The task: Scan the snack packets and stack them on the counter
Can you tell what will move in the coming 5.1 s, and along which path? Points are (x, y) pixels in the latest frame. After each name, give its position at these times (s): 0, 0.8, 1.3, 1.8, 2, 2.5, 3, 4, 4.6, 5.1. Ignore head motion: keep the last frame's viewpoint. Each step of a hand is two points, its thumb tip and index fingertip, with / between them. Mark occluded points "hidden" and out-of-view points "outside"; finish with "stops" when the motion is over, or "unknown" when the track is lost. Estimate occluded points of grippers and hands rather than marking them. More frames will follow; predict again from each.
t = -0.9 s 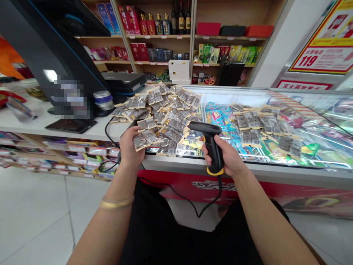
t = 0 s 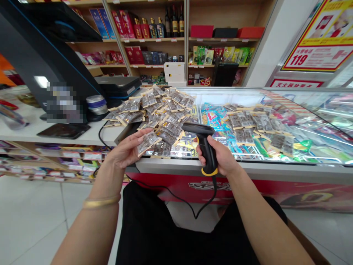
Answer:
black and yellow barcode scanner: (205, 143) (202, 144) (197, 147) (201, 145) (227, 136) (294, 129) (286, 129) (224, 141) (219, 144) (218, 146)
clear snack packet with tan edges: (148, 142) (159, 130) (161, 130) (175, 121) (181, 117) (241, 115) (241, 117) hidden hidden hidden
left hand: (148, 138)/(151, 130) (158, 121)/(155, 122) (158, 122)/(156, 126) unknown
right hand: (205, 135)/(196, 143) (203, 139)/(194, 147) (196, 144)/(193, 152) (203, 140)/(195, 148) (231, 132)/(217, 138) (303, 120)/(283, 128) (294, 120)/(275, 128) (227, 131)/(216, 139) (223, 138)/(212, 146) (221, 141)/(213, 148)

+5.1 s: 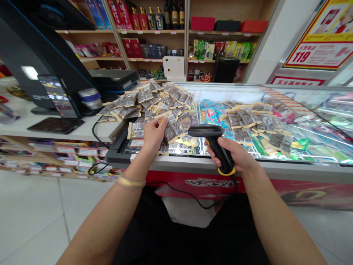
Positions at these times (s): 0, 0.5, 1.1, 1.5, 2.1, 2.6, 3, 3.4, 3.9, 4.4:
black and yellow barcode scanner: (215, 144) (224, 139) (297, 122) (290, 125) (225, 131) (218, 135) (218, 136) (218, 137) (219, 136) (220, 135)
clear snack packet with tan edges: (171, 127) (174, 121) (248, 106) (244, 109) hidden hidden hidden hidden hidden hidden
clear snack packet with tan edges: hidden hidden hidden hidden hidden (168, 129) (178, 119) (179, 116) (182, 121) (185, 122)
left hand: (169, 117)/(167, 123) (174, 110)/(171, 116) (247, 102)/(231, 96) (248, 116)/(237, 102) (170, 124)/(161, 115) (173, 134)/(161, 122) (172, 121)/(166, 115) (173, 117)/(169, 114) (177, 124)/(173, 119) (180, 129)/(174, 130)
right hand: (218, 138)/(210, 146) (230, 132)/(215, 139) (307, 112)/(284, 121) (300, 115)/(279, 124) (228, 121)/(219, 132) (219, 125)/(210, 134) (220, 127)/(207, 136) (219, 127)/(207, 135) (222, 127)/(210, 136) (223, 126)/(211, 134)

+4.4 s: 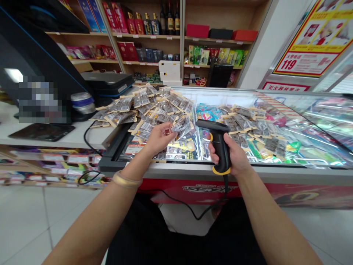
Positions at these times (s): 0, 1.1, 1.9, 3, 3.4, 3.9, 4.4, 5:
black and yellow barcode scanner: (218, 141) (253, 128) (284, 126) (205, 136) (207, 138) (197, 141) (192, 144) (236, 126)
clear snack packet with tan edges: (183, 127) (208, 107) (244, 117) hidden hidden hidden hidden hidden
clear snack packet with tan edges: hidden hidden hidden (149, 130) (146, 127) (155, 133) (155, 134) (178, 119)
left hand: (178, 135)/(172, 136) (198, 119)/(193, 120) (252, 138)/(245, 115) (154, 133)/(138, 119) (153, 134)/(139, 115) (151, 130)/(143, 124) (152, 130)/(146, 125) (173, 115)/(168, 108)
right hand: (222, 132)/(209, 140) (259, 123)/(237, 129) (290, 119)/(276, 123) (206, 128)/(199, 136) (210, 129)/(198, 136) (195, 140)/(193, 146) (189, 144)/(193, 150) (241, 123)/(230, 132)

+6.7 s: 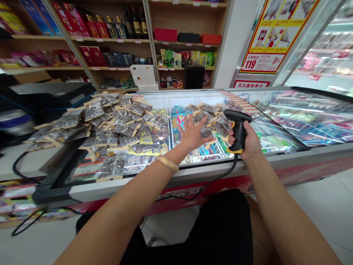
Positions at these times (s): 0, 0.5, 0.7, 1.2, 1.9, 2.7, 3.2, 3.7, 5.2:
black and yellow barcode scanner: (239, 127) (236, 126) (225, 125) (165, 147) (167, 147) (162, 149) (178, 138) (239, 119) (190, 117)
clear snack packet with tan edges: hidden hidden hidden (111, 162) (130, 136) (128, 136) (138, 127) (207, 117) hidden
left hand: (215, 140)/(205, 117) (212, 145)/(204, 118) (181, 136)/(178, 119) (127, 165)/(111, 154) (126, 132)/(126, 134) (123, 132)/(124, 134) (134, 125)/(130, 121) (216, 119)/(200, 102) (137, 119)/(127, 108)
right hand: (243, 117)/(231, 125) (240, 115)/(228, 124) (229, 115)/(216, 124) (161, 137)/(161, 146) (164, 140)/(164, 148) (159, 142)/(161, 152) (177, 129)/(172, 137) (243, 109)/(231, 119) (190, 104)/(183, 116)

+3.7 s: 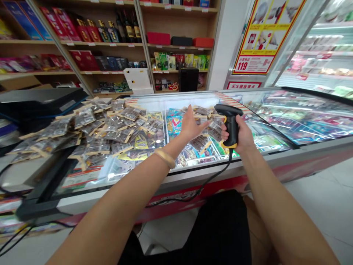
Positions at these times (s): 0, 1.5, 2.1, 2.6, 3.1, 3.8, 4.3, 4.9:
black and yellow barcode scanner: (231, 121) (183, 122) (157, 138) (156, 138) (153, 142) (153, 142) (201, 118) (222, 118)
clear snack packet with tan edges: hidden hidden (119, 136) (111, 135) (119, 137) (120, 138) (167, 118) (203, 115)
left hand: (210, 123)/(193, 106) (131, 125)/(120, 113) (129, 140)/(116, 125) (112, 123)/(101, 118) (117, 123)/(112, 122) (119, 125)/(113, 124) (166, 104)/(162, 106) (207, 125)/(203, 110)
right hand: (235, 112)/(224, 122) (183, 109)/(176, 121) (151, 130)/(152, 139) (150, 131)/(152, 140) (147, 136)/(151, 146) (148, 136)/(149, 147) (202, 109)/(194, 119) (225, 109)/(217, 118)

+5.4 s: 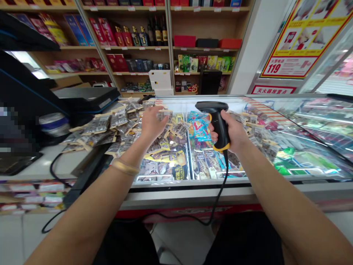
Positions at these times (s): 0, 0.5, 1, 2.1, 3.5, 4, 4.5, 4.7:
black and yellow barcode scanner: (217, 121) (200, 133) (200, 134) (203, 133) (239, 122) (201, 136) (201, 140) (200, 141)
left hand: (167, 117)/(165, 109) (167, 125)/(168, 118) (161, 118)/(163, 117) (164, 117)/(165, 116) (177, 120)/(176, 115) (166, 136)/(159, 120) (166, 122)/(160, 119) (167, 122)/(160, 120)
right hand: (219, 107)/(208, 118) (198, 123)/(192, 132) (199, 125)/(197, 135) (202, 123)/(198, 135) (244, 108)/(230, 120) (198, 126)/(196, 137) (200, 133)/(200, 144) (199, 134)/(199, 146)

